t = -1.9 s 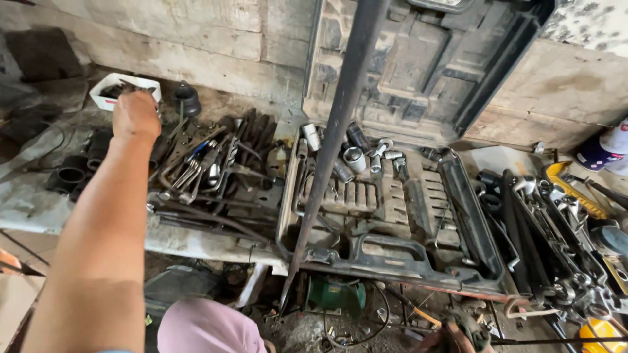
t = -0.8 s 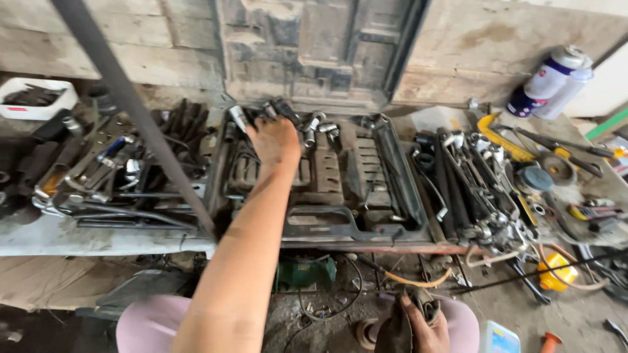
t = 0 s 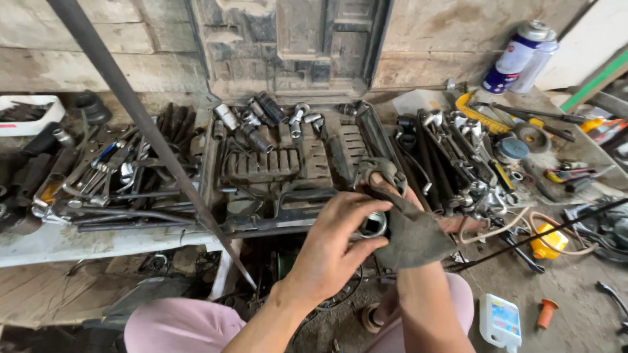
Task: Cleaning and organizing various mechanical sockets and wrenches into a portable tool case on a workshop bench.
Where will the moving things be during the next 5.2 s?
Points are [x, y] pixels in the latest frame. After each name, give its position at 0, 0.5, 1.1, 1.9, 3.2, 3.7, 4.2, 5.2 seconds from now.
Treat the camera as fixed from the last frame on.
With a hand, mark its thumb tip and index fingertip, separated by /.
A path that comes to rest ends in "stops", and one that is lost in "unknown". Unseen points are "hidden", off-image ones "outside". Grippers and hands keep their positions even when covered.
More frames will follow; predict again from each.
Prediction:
dirty grey-green rag: [407, 227] [387, 249] [367, 273] [331, 266] [355, 293] [357, 296] [432, 295] [558, 193]
large chrome socket: [372, 224] [370, 219] [348, 243] hidden [353, 251] [353, 257] [421, 259] [521, 176]
left hand: [382, 241]/[380, 201] [367, 237]/[367, 205] [318, 210]/[330, 173] [305, 209]/[330, 222] [336, 226]/[352, 242] [339, 226]/[353, 253] [394, 257]/[416, 259] [317, 207]/[319, 208]
right hand: [375, 200]/[376, 189] [399, 208]/[396, 189] [342, 236]/[356, 209] [322, 277]/[333, 257] [352, 268]/[362, 257] [362, 276]/[370, 271] [433, 284]/[430, 264] [571, 197]/[567, 180]

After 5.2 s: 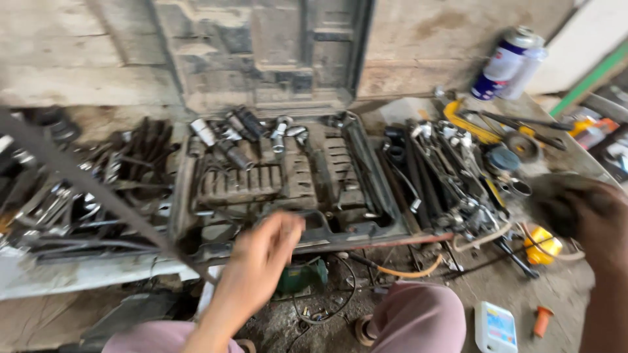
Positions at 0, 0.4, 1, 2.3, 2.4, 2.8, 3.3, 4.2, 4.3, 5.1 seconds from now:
dirty grey-green rag: [557, 201] [397, 304] [396, 289] [349, 255] [353, 253] [366, 255] [360, 246] [350, 292] [352, 295] [352, 310]
black deep socket: [249, 123] [256, 115] [276, 116] [320, 277] [325, 274] [342, 281] [335, 277] [299, 248] [304, 251] [319, 263]
left hand: [301, 229]/[304, 228] [269, 121]/[235, 115] [279, 128]/[272, 121] [311, 254]/[338, 250] [307, 254]/[337, 258] [328, 264]/[354, 274] [321, 253]/[342, 261] [280, 238]/[307, 232] [293, 245]/[313, 235] [330, 288]/[324, 235]
right hand: [571, 205]/[567, 188] [398, 295]/[396, 284] [401, 279]/[398, 266] [355, 230]/[333, 227] [365, 224]/[339, 221] [378, 234]/[353, 227] [356, 237]/[354, 227] [329, 292]/[348, 282] [334, 287]/[355, 278] [352, 283]/[343, 266]

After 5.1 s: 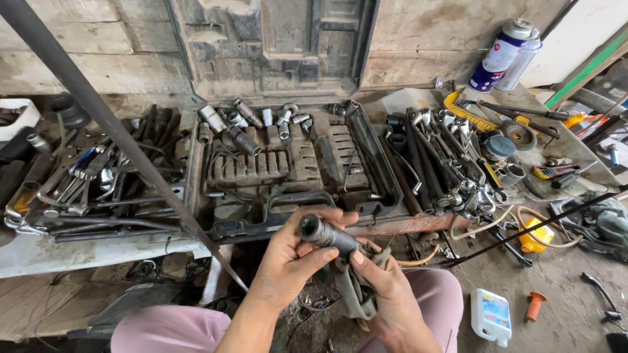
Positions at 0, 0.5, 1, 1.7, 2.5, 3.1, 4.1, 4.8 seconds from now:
dirty grey-green rag: [357, 282] [362, 278] [355, 276] [360, 286] [361, 265] [349, 277] [355, 248] [357, 277]
black deep socket: [329, 234] [334, 230] [334, 231] [330, 231] [329, 232] [321, 231] [320, 279] outside
left hand: [339, 257]/[333, 208] [344, 254]/[337, 216] [347, 250]/[332, 219] [347, 255]/[348, 225] [338, 238]/[331, 214] [333, 237]/[318, 227] [325, 266]/[340, 262] outside
right hand: [358, 257]/[348, 243] [359, 256]/[352, 247] [348, 260]/[352, 247] [357, 257]/[348, 250] [344, 259]/[352, 245] [338, 267]/[345, 257] [337, 223]/[331, 219] [353, 261]/[353, 258]

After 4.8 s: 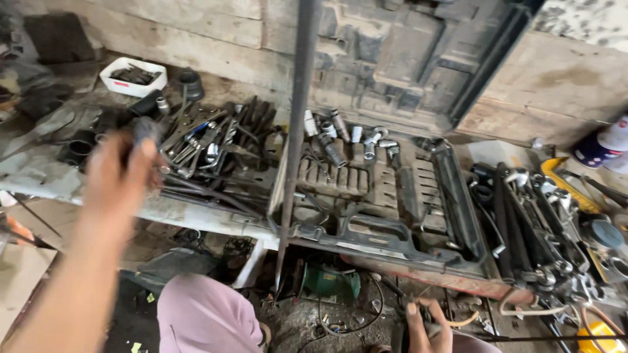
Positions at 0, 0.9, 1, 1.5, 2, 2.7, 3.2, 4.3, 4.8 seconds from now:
dirty grey-green rag: [412, 329] [415, 320] [414, 321] [417, 333] [428, 346] [434, 273] [443, 280] [433, 299] [446, 295]
black deep socket: [145, 137] [157, 134] [159, 134] [169, 131] stops
dark grey deep socket: [332, 152] [332, 152] [332, 152] [332, 152] [353, 188] [400, 271] [399, 267] [416, 273] [416, 281]
left hand: [150, 148]/[149, 145] [135, 108]/[116, 110] [168, 108]/[140, 105] [381, 200]/[382, 181] [348, 153]/[344, 155] [422, 284]/[426, 274] [427, 280]/[419, 266] [427, 286]/[435, 276] [431, 286]/[433, 282]
right hand: [412, 310]/[412, 307] [401, 312]/[400, 309] [399, 312]/[399, 307] [408, 321]/[406, 314] [420, 333]/[418, 325] [443, 260]/[433, 256] [446, 270]/[439, 266] [444, 283]/[431, 269] [446, 290]/[445, 278]

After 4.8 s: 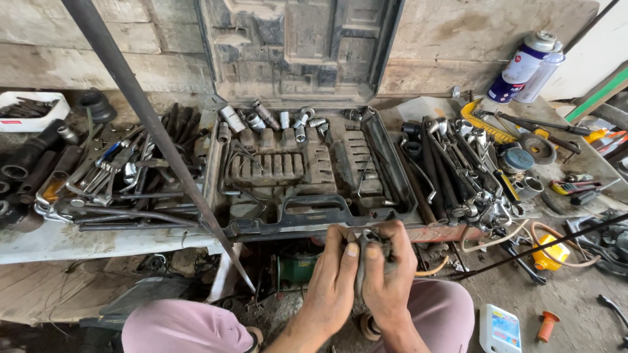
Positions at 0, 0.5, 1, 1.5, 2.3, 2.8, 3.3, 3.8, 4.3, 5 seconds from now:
dirty grey-green rag: [373, 250] [382, 252] [390, 254] [385, 255] [389, 251] [384, 252] [378, 262] [382, 266] stops
dark grey deep socket: [357, 245] [361, 253] [367, 256] [364, 261] [366, 254] [361, 257] [349, 255] [354, 257] [347, 261] [354, 263]
left hand: [354, 246]/[361, 242] [364, 256]/[364, 250] [355, 250]/[360, 276] [353, 251]/[369, 270] [365, 264]/[361, 258] [358, 261]/[367, 266] [346, 258]/[352, 255] [346, 256]/[352, 249] [353, 264]/[351, 254] [332, 251]/[347, 260]
right hand: [371, 245]/[370, 235] [380, 237]/[371, 231] [381, 232]/[381, 225] [379, 247]/[381, 228] [390, 231]/[380, 239] [378, 244]/[372, 239] [365, 266]/[366, 252] [374, 255]/[375, 256] [377, 253]/[374, 247] [370, 271]/[376, 264]

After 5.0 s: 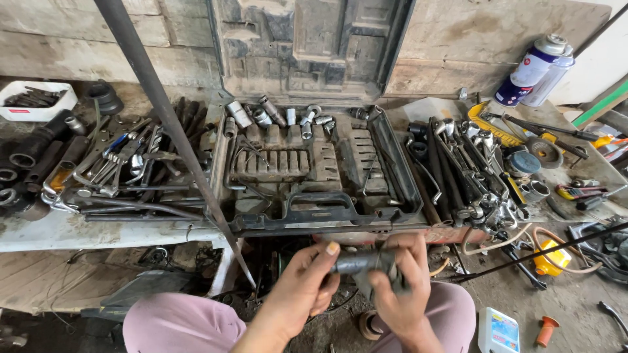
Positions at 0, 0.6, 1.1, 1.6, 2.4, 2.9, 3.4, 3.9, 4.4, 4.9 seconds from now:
dirty grey-green rag: [383, 270] [384, 269] [380, 263] [381, 266] [372, 251] [373, 246] [378, 239] [336, 286] [350, 299] [349, 297]
dark grey deep socket: [355, 262] [353, 261] [347, 259] [352, 264] [350, 266] [352, 251] [354, 268] [134, 234] [107, 210] [75, 181]
left hand: [334, 248]/[348, 258] [332, 249]/[343, 258] [332, 251]/[344, 261] [334, 254]/[345, 275] [341, 265]/[342, 271] [338, 254]/[349, 264] [336, 261]/[353, 291] [118, 239]/[153, 251] [35, 141]/[2, 158] [34, 146]/[22, 153]
right hand: [371, 269]/[378, 263] [372, 264]/[381, 261] [371, 264]/[376, 256] [366, 268]/[380, 261] [358, 237]/[361, 241] [366, 245]/[363, 227] [393, 228]/[380, 224] [337, 270]/[329, 270] [347, 286]/[341, 286] [346, 287]/[340, 287]

